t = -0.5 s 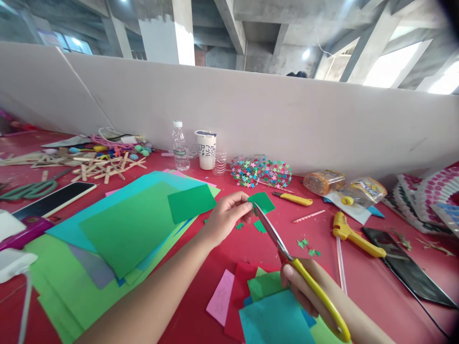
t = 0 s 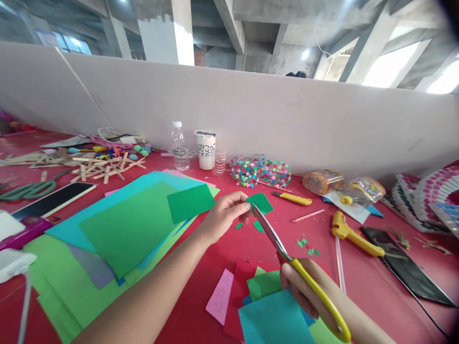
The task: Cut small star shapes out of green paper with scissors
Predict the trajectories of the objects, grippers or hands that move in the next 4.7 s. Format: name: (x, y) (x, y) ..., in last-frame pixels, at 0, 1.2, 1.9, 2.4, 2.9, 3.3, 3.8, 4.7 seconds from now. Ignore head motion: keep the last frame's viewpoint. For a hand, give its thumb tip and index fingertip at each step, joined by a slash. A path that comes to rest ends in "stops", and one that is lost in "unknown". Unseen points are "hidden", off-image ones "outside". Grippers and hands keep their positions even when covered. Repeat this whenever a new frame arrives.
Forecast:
left hand: (250, 204)/(249, 212) (252, 204)/(251, 209) (251, 204)/(250, 210) (251, 202)/(250, 207) (258, 206)/(255, 212) (258, 207)/(255, 212) (261, 210)/(258, 217) (255, 203)/(256, 210)

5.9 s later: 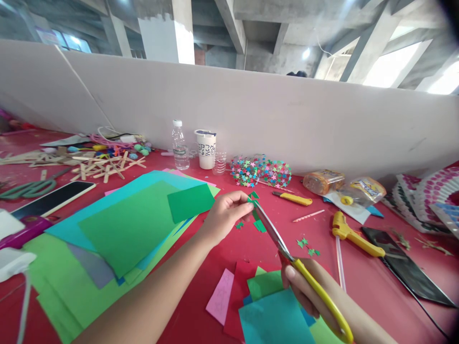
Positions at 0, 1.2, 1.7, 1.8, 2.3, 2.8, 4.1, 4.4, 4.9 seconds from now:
green paper piece with star cutout: (255, 203) (254, 203) (255, 205) (256, 205) (256, 205) (255, 205) (268, 211) stops
left hand: (253, 205)/(251, 212) (252, 205)/(252, 212) (252, 206)/(251, 213) (253, 207)/(252, 213) (253, 207)/(251, 213) (253, 206)/(252, 213) (259, 208)/(256, 214) (260, 207)/(260, 212) (260, 207)/(260, 212)

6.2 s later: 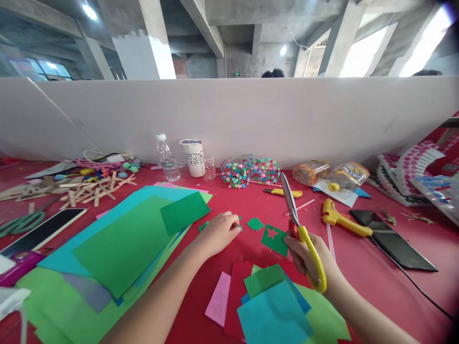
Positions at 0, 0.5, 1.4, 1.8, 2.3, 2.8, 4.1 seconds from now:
scissors with yellow and red handles: (299, 227) (294, 229) (292, 229) (285, 229) (277, 229) (272, 254) (270, 251)
green paper piece with star cutout: (275, 240) (272, 244) (204, 223) stops
small green paper square: (255, 224) (255, 224) (255, 224) (259, 222) (247, 222) (229, 213) (232, 216)
left hand: (237, 225)/(234, 232) (261, 233)/(259, 233) (242, 217)/(242, 217) (261, 226)/(260, 221) (253, 218)/(247, 221) (233, 211)/(228, 213) (239, 214)/(232, 214)
right hand: (286, 238)/(300, 254) (283, 245)/(294, 256) (280, 236)/(288, 249) (279, 239)/(286, 248) (281, 242)/(289, 249) (289, 270)/(284, 253) (375, 230)/(390, 218)

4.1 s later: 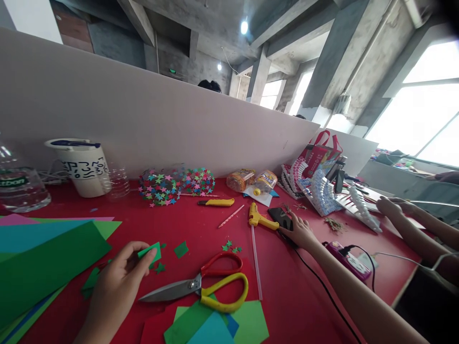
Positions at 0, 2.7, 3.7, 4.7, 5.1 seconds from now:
scissors with yellow and red handles: (201, 284) (201, 284) (202, 285) (206, 256) (212, 262)
small green paper square: (150, 253) (154, 252) (141, 254) (177, 269) (193, 285)
left hand: (158, 250)/(149, 252) (157, 250)/(150, 251) (153, 247)/(147, 250) (181, 267)/(181, 264) (199, 278)/(198, 281)
right hand: (283, 226)/(290, 214) (287, 231)/(295, 217) (217, 293)/(212, 283) (198, 267)/(208, 270) (204, 279)/(212, 277)

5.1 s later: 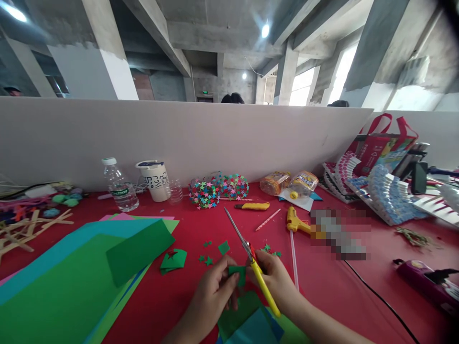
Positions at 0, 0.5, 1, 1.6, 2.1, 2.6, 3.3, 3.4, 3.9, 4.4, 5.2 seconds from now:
scissors with yellow and red handles: (252, 259) (256, 259) (257, 237) (258, 268) (256, 276) stops
small green paper square: (237, 275) (240, 271) (218, 247) (206, 241) stops
left hand: (242, 271)/(241, 274) (238, 266)/(236, 275) (217, 248)/(214, 257) (207, 244)/(204, 250) (208, 244)/(206, 250) (208, 245)/(209, 254) (207, 245)/(208, 256) (207, 245)/(208, 256) (207, 244)/(210, 254) (209, 245)/(208, 255) (209, 246)/(205, 257)
right hand: (246, 273)/(253, 273) (252, 272)/(254, 271) (244, 248)/(256, 256) (249, 282)/(266, 287) (242, 292)/(267, 299) (239, 295)/(263, 305) (240, 300)/(264, 306) (240, 298)/(263, 307) (238, 295)/(260, 307) (240, 295)/(263, 306) (237, 292)/(259, 308)

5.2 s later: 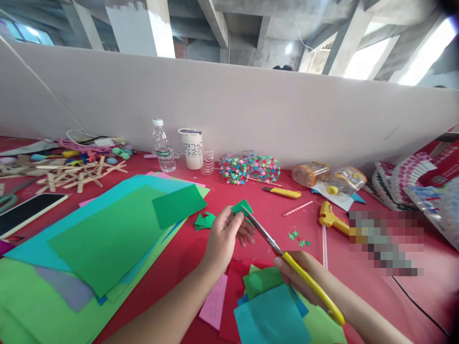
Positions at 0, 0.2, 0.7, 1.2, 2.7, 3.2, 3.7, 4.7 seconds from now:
right hand: (267, 260)/(286, 280) (266, 259)/(286, 279) (267, 261)/(289, 277) (270, 261)/(292, 276) (282, 255)/(292, 281) (283, 259)/(295, 282) (280, 254)/(288, 283) (273, 253)/(286, 283)

